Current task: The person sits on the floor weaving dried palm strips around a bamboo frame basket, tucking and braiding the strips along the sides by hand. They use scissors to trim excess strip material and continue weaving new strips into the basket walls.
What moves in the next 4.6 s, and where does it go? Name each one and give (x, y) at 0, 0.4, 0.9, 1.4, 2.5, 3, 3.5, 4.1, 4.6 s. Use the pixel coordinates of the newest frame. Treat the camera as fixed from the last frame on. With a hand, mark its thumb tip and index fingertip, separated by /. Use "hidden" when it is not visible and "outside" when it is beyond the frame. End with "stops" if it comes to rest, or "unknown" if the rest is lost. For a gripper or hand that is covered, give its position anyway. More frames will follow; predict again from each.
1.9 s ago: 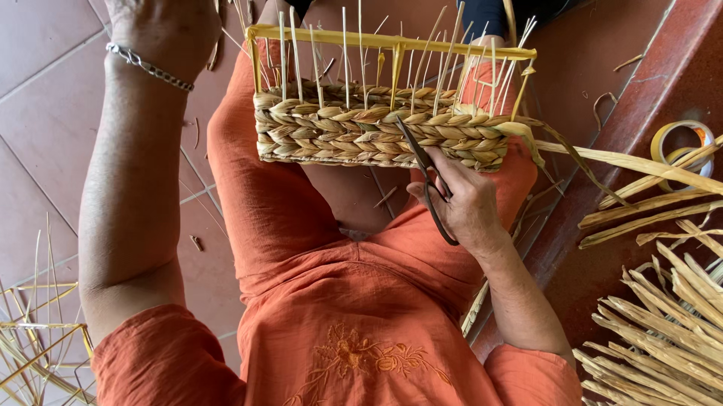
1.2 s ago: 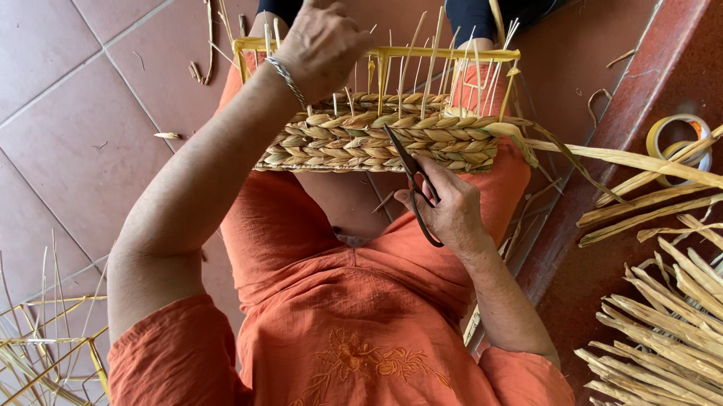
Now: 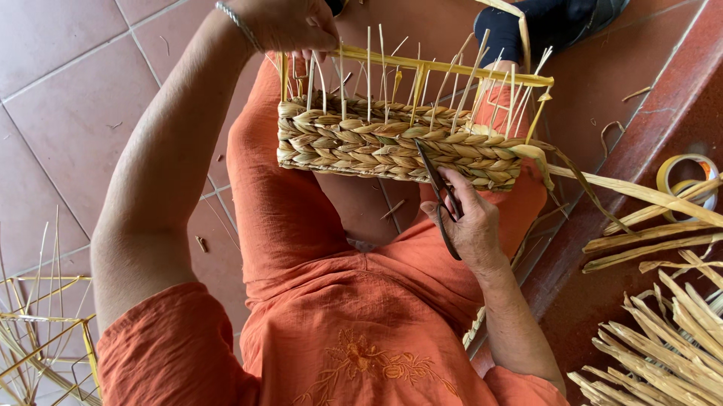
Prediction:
woven basket with yellow frame: (402, 126) (398, 129) (395, 129) (392, 126) (400, 121) (397, 121) (415, 116) (383, 115) (385, 115)
black metal scissors: (441, 192) (434, 195) (427, 192) (422, 194) (419, 194) (456, 267) (504, 246) (500, 218) (492, 202)
left hand: (342, 43)/(341, 44) (330, 49)/(326, 53) (406, 27)/(413, 26) (463, 68)/(450, 78) (513, 73)/(520, 73) (526, 63)/(505, 82) (485, 59)/(493, 56) (456, 173)/(462, 169) (461, 168)/(471, 164)
right hand: (421, 205)/(444, 169) (415, 207)/(441, 169) (407, 207)/(433, 168) (402, 204)/(430, 167) (400, 207)/(429, 169) (449, 278)/(463, 253) (479, 252)/(513, 229) (480, 228)/(512, 199) (471, 206)/(496, 178)

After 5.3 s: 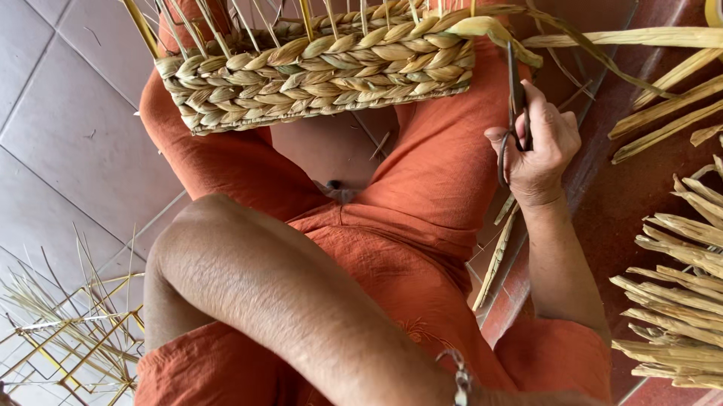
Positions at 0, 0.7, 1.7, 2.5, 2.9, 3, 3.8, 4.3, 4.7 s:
woven basket with yellow frame: (311, 56) (297, 44) outside (282, 62) (283, 46) (277, 46) (302, 71) (297, 71) (298, 67)
black metal scissors: (515, 113) (524, 122) (628, 43) (451, 17) (443, 5) (435, 7) (467, 75) (477, 80) (449, 97)
left hand: outside outside/(430, 10) (237, 26)/(247, 43) (221, 104)/(235, 102) (214, 82)/(226, 88) (212, 79)/(220, 83) (212, 95)/(207, 80) (314, 99)/(315, 78) (336, 94)/(332, 82)
right hand: (480, 125)/(521, 82) (501, 128)/(537, 95) (639, 46)/(615, 6) (455, 37)/outside (407, 36)/outside (391, 45)/outside (426, 91)/(468, 37) (440, 100)/(470, 51) (424, 128)/(453, 65)

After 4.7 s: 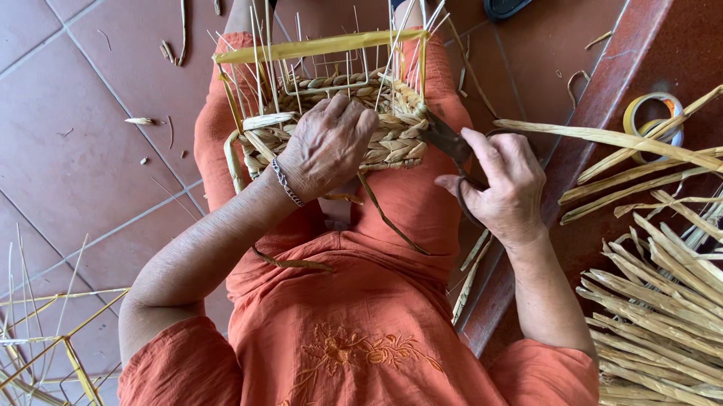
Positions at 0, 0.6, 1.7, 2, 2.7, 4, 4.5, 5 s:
woven basket with yellow frame: (330, 107) (330, 105) (335, 103) (345, 110) (355, 147) (358, 153) (357, 158) (353, 152)
black metal scissors: (461, 152) (447, 155) (421, 143) (423, 141) (445, 168) (431, 180) (500, 180) (457, 156)
left hand: (362, 135)/(363, 125) (361, 142)/(360, 129) (378, 120)/(378, 118) outside (323, 89)/(334, 101) (403, 171)/(414, 169) stops
right hand: (435, 174)/(469, 128) (434, 178)/(450, 132) (402, 152)/(417, 123) (410, 140)/(428, 124) (421, 167)/(447, 150) (425, 173)/(434, 158) (469, 167)/(502, 154) (427, 157)/(459, 143)

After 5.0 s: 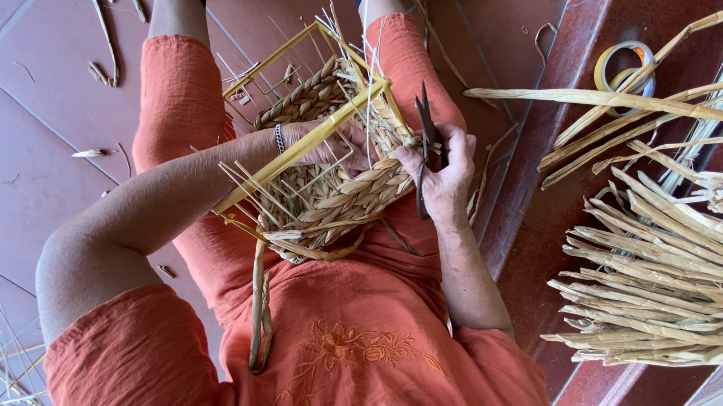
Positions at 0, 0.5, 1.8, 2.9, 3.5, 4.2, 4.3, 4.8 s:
woven basket with yellow frame: (322, 156) (329, 151) (323, 151) (332, 149) (337, 148) (330, 158) stops
black metal scissors: (429, 147) (460, 157) (547, 218) (527, 259) stops
left hand: (372, 168)/(385, 156) (354, 157)/(368, 139) (232, 218)/(232, 208) (289, 234)/(284, 214) (284, 211)/(257, 194) (299, 212)/(288, 201) (296, 217)/(288, 217) (301, 233)/(293, 226)
right hand: (399, 151)/(430, 131) (438, 153)/(459, 131) (544, 197)/(569, 189) (347, 240)/(339, 230) (312, 200)/(301, 194) (377, 160)/(385, 119) (402, 137)/(411, 107) (367, 179)/(376, 157)

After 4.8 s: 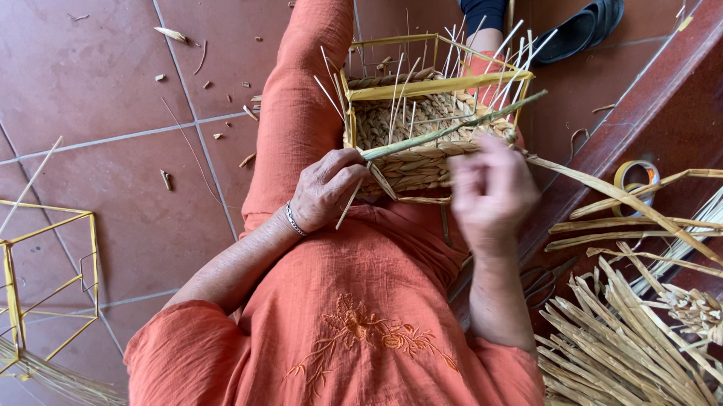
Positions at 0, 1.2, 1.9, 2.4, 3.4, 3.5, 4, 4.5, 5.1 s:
left hand: (361, 182)/(365, 169) (373, 146)/(376, 123) (393, 175)/(392, 129) (388, 155)/(387, 139) (389, 164)/(395, 146) (392, 157)/(395, 145) (379, 160)/(381, 147) (371, 179)/(372, 172) (342, 125)/(337, 105)
right hand: (456, 153)/(476, 135) (387, 192)/(389, 168) (451, 182)/(456, 171) (449, 148)/(454, 148) (425, 165)/(450, 122) (425, 156)/(446, 113) (401, 159)/(404, 144) (394, 146)/(421, 144) (480, 151)/(505, 159)

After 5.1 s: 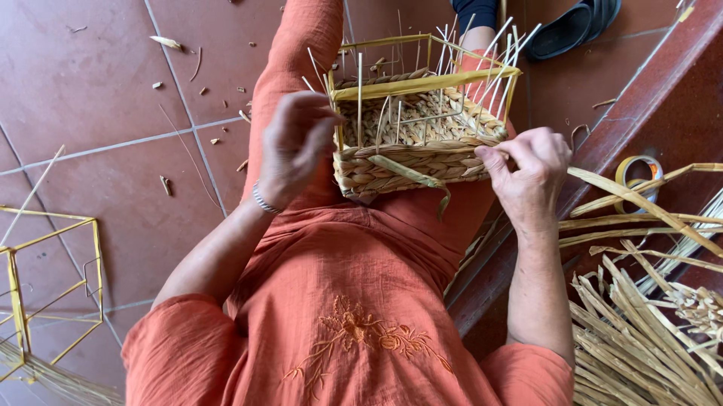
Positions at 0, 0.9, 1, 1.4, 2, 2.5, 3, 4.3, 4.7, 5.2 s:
woven basket with yellow frame: (420, 122) (382, 87) (379, 84) (354, 74) (347, 71) (341, 65) (343, 62) (348, 71) (404, 91) (411, 87)
single dried palm strip: hidden hidden hidden hidden hidden hidden hidden (474, 286) (588, 230) (499, 173)
left hand: (332, 127)/(328, 108) (302, 126)/(310, 96) (290, 121)/(295, 91) (268, 103)/(270, 74) (264, 98)/(264, 73) (261, 85)/(268, 57) (265, 85)/(279, 52) (272, 98)/(280, 66) (316, 114)/(315, 87) (359, 98)/(360, 84)
right hand: (474, 149)/(500, 157) (453, 132)/(468, 141) (455, 132)/(464, 139) (543, 163)/(542, 166) (590, 213)/(616, 197) (573, 250)/(585, 237) (576, 304)/(588, 291) (493, 225)/(480, 217) (523, 173)/(527, 171) (407, 104)/(414, 108)

